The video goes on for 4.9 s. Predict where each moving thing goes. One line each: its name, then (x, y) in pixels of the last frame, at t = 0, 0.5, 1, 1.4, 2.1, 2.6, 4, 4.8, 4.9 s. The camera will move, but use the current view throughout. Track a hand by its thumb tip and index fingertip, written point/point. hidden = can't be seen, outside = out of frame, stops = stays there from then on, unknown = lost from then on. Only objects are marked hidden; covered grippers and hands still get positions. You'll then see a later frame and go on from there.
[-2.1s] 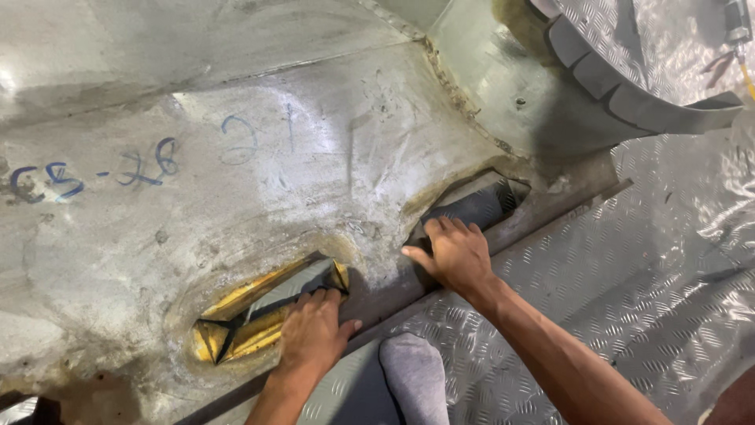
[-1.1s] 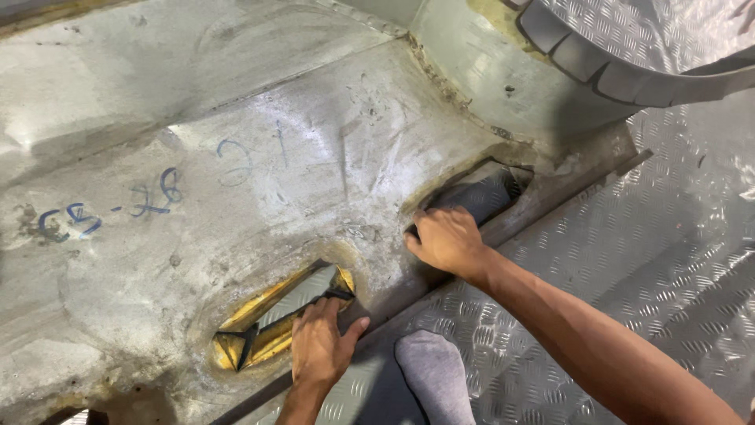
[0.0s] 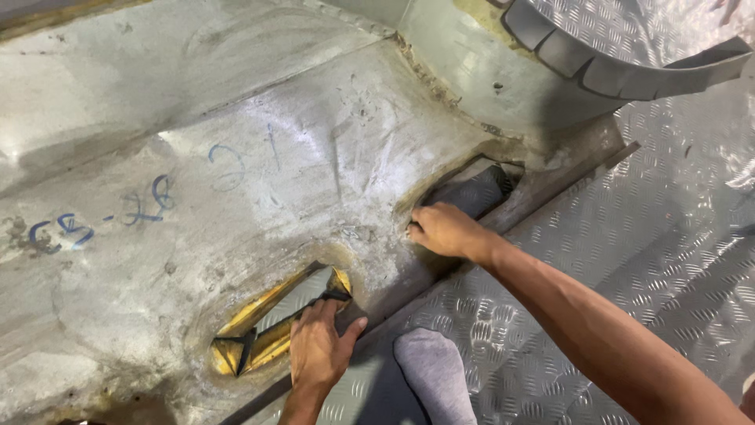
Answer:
right hand: (409, 228)/(420, 224) (413, 220)/(424, 222) (413, 226)/(419, 222) (413, 229)/(422, 225) (411, 230)/(422, 229) (417, 230)/(423, 232) (428, 254)/(425, 233) (445, 242)/(448, 238) (447, 243)/(450, 237)

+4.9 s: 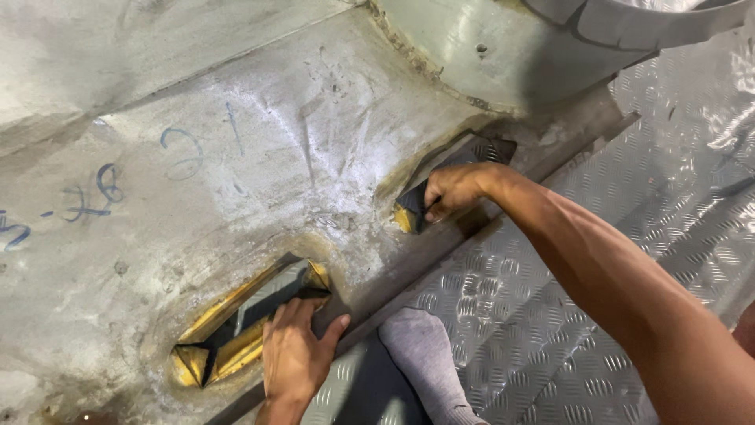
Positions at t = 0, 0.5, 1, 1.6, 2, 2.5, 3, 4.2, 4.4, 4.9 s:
grey lining flap with yellow glued backing: (448, 166) (441, 176) (432, 178) (429, 181) (426, 180) (425, 185) (416, 190) (424, 184) (422, 192) (425, 182)
left hand: (344, 321)/(322, 301) (335, 311)/(318, 306) (323, 307)/(311, 311) (320, 306)/(309, 314) (318, 309)/(307, 317) (318, 314)/(310, 319) (311, 320)/(298, 328) (312, 309)/(295, 313) (313, 311)/(295, 315) (318, 309)/(302, 317)
right hand: (429, 222)/(432, 216) (444, 224)/(446, 213) (432, 221)/(439, 219) (440, 215)/(440, 200) (436, 204)/(445, 199) (450, 202)/(451, 192) (448, 204)/(452, 191) (471, 176)/(477, 173) (469, 180)/(472, 176) (478, 178)/(485, 156)

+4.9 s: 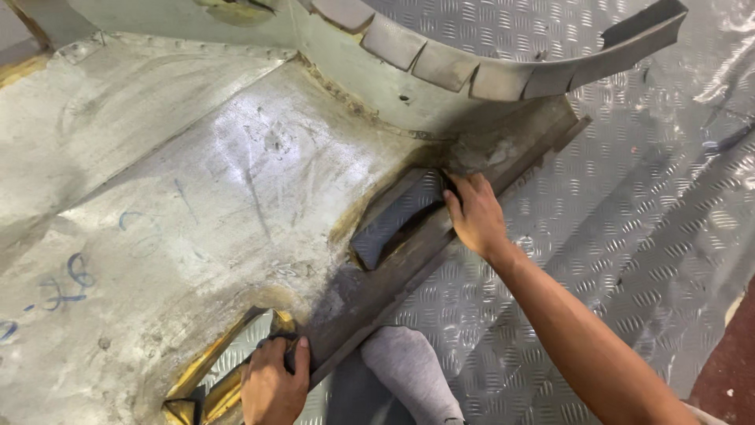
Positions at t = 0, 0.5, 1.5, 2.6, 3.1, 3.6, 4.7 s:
right hand: (446, 194)/(451, 170) (446, 206)/(440, 178) (422, 192)/(407, 167) (374, 224)/(364, 208) (396, 236)/(374, 221) (384, 230)/(375, 208) (411, 201)/(398, 192)

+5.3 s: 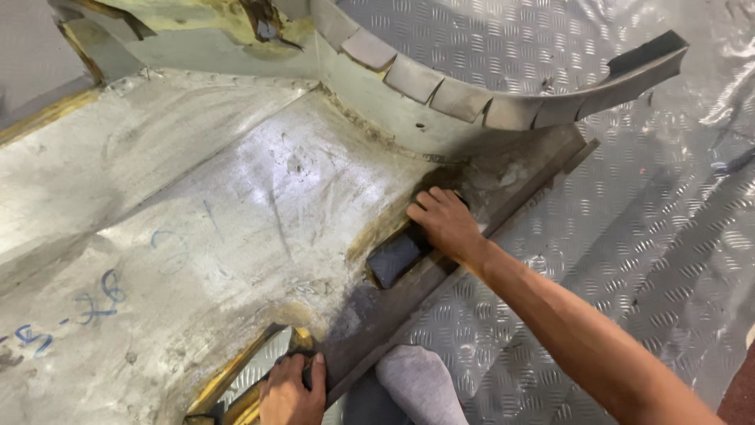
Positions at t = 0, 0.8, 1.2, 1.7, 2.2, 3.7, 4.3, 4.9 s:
right hand: (423, 217)/(417, 214) (404, 253)/(395, 232) (417, 238)/(423, 221) (440, 173)/(432, 203) (445, 187)/(434, 205) (426, 210)/(419, 210) (429, 238)/(413, 223) (425, 254)/(409, 224)

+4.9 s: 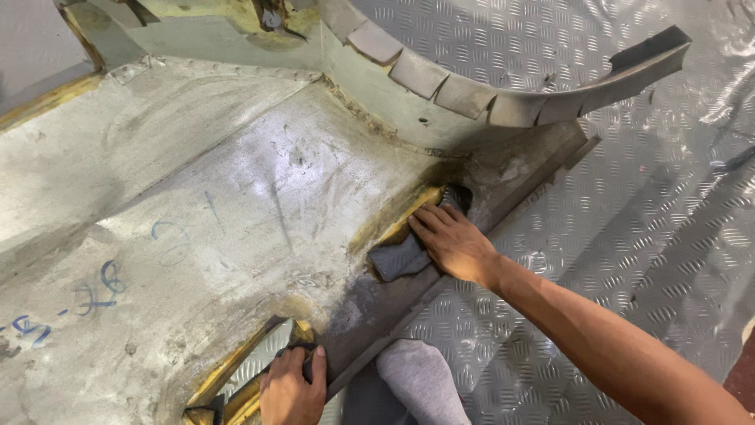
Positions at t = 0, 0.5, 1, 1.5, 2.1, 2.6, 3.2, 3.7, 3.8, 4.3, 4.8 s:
right hand: (426, 246)/(411, 216) (440, 211)/(429, 193) (442, 185)/(443, 180) (445, 197)/(444, 189) (417, 248)/(389, 235) (408, 248)/(386, 236) (385, 251)/(375, 244) (400, 265)/(376, 245) (399, 267)/(375, 245) (407, 257)/(399, 231) (402, 264)/(397, 228)

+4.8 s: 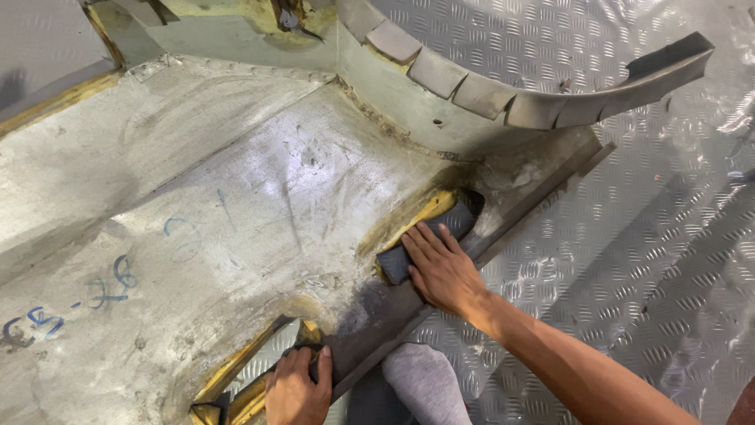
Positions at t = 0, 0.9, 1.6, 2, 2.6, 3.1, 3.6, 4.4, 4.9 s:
right hand: (409, 268)/(405, 233) (438, 242)/(439, 214) (432, 241)/(433, 209) (441, 238)/(439, 213) (456, 193)/(460, 185) (432, 210)/(434, 203) (384, 276)/(397, 251) (378, 265)/(386, 265) (368, 281)/(387, 259)

